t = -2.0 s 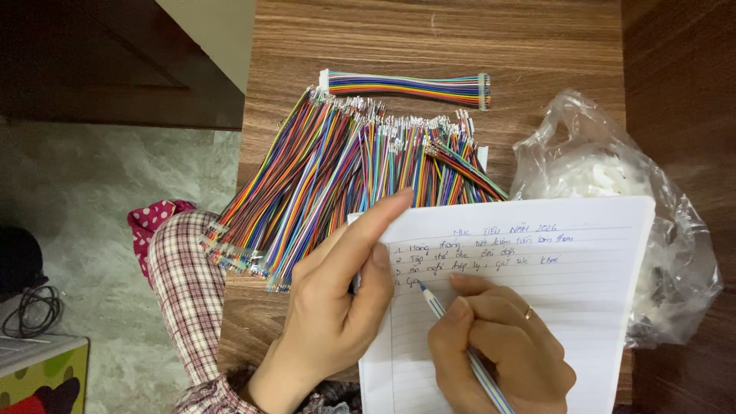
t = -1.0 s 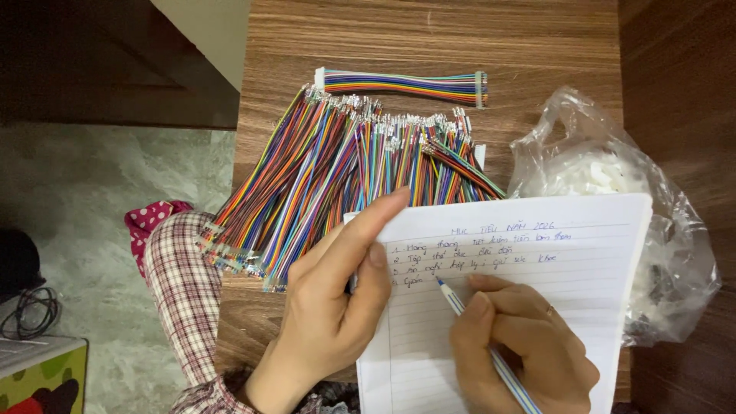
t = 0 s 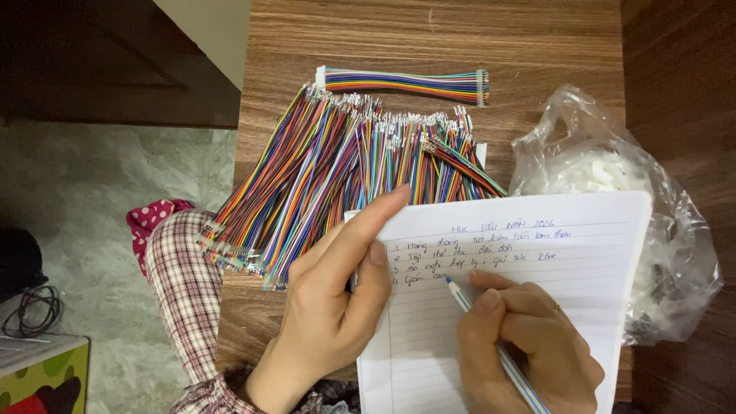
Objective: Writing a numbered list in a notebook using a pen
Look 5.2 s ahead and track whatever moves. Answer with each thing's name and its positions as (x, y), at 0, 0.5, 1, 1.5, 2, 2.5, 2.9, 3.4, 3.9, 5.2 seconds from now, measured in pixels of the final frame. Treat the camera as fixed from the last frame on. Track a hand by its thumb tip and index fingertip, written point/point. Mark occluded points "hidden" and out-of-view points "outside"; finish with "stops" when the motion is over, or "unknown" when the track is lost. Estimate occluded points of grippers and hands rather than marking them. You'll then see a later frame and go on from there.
blue and white striped pen: (497, 346) (517, 349) (521, 348) (521, 349) (526, 349) (529, 348) (532, 347) (563, 338) (547, 344) (567, 346)
right hand: (496, 287)/(496, 348) (511, 292)/(498, 342) (509, 284)/(506, 343) (515, 292)/(513, 350) (521, 290)/(512, 342) (530, 285)/(519, 340) (532, 285)/(519, 338) (533, 291)/(553, 301) (536, 284)/(534, 331) (566, 285)/(551, 329)

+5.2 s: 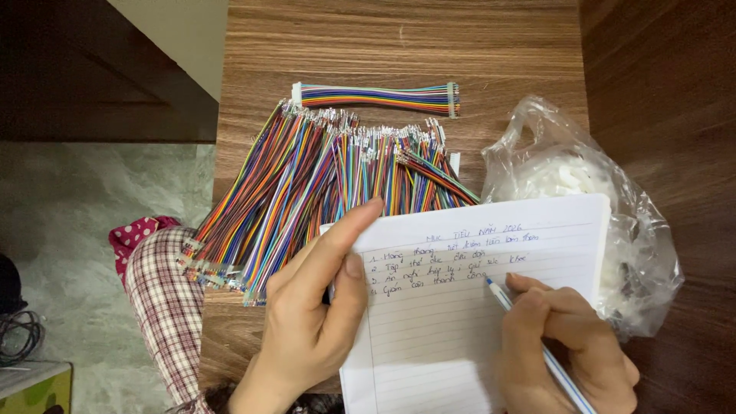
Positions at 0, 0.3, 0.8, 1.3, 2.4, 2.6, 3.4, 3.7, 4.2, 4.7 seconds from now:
blue and white striped pen: (539, 346) (547, 349) (431, 375) (415, 367) (418, 372) (432, 375) (502, 378) (553, 366) (600, 370) (482, 387)
white lined notebook: (470, 317) (471, 319) (471, 326) (469, 320) (469, 323) (470, 326) (470, 335) (473, 331) stops
right hand: (536, 287)/(524, 330) (551, 289)/(534, 337) (421, 340)/(429, 380) (402, 335)/(409, 368) (411, 331)/(423, 371) (413, 337)/(436, 380) (483, 325)/(474, 353) (543, 314)/(540, 340) (611, 324)/(609, 353) (472, 342)/(469, 380)

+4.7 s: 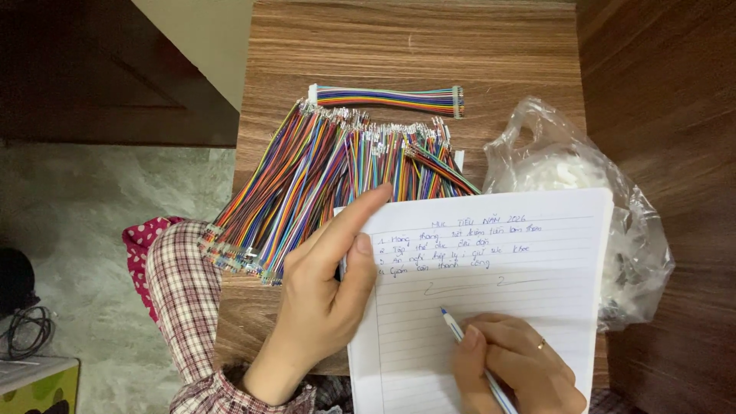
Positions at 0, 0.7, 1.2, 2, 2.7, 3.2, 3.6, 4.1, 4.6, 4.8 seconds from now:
blue and white striped pen: (481, 366) (487, 360) (486, 359) (492, 361) (504, 363) (513, 360) (518, 359) (522, 360) (525, 361) (529, 362)
right hand: (472, 324)/(469, 360) (478, 317)/(466, 343) (476, 313)/(473, 346) (489, 316)/(488, 361) (501, 319)/(489, 364) (507, 316)/(501, 350) (516, 308)/(500, 355) (520, 313)/(505, 358) (524, 310)/(504, 359) (530, 311)/(516, 358)

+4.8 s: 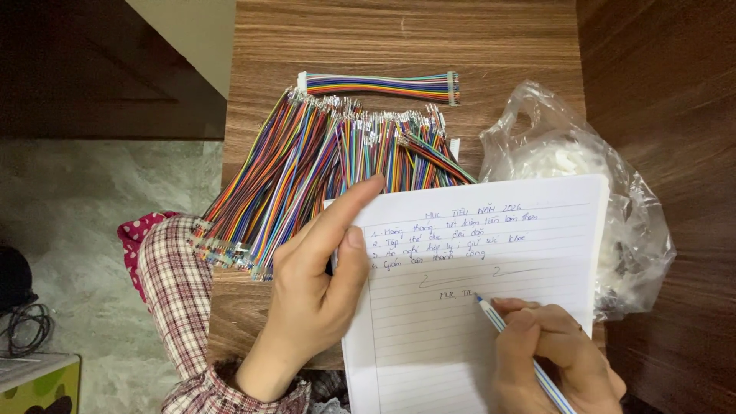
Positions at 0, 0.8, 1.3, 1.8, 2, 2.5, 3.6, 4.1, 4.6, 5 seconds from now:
blue and white striped pen: (526, 354) (536, 356) (543, 354) (550, 356) (549, 356) (551, 356) (575, 355) (574, 354) (579, 354) (580, 351)
right hand: (527, 303)/(513, 351) (529, 309)/(519, 346) (538, 304)/(528, 348) (545, 304)/(533, 352) (545, 305)/(532, 353) (549, 304)/(538, 349) (576, 307)/(568, 357) (578, 305)/(564, 352) (583, 304)/(567, 348) (585, 306)/(569, 354)

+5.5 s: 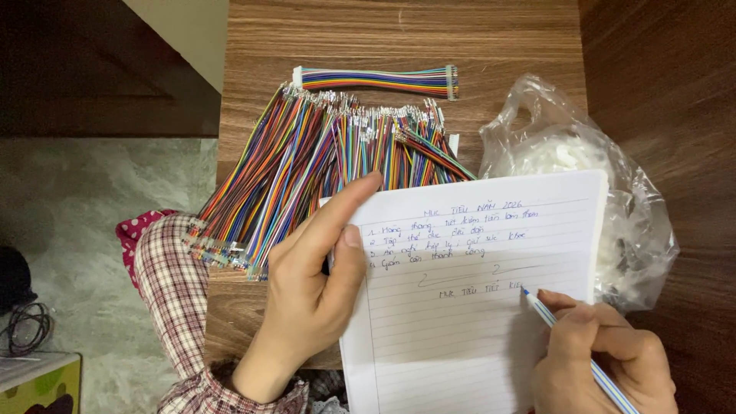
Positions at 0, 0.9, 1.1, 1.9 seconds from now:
blue and white striped pen: (581, 352) (585, 348) (487, 362) (425, 372)
white lined notebook: (468, 292) (467, 294) (472, 297) (476, 309)
right hand: (588, 304)/(570, 351) (605, 304)/(580, 322) (479, 357)/(467, 364) (409, 339)/(426, 373)

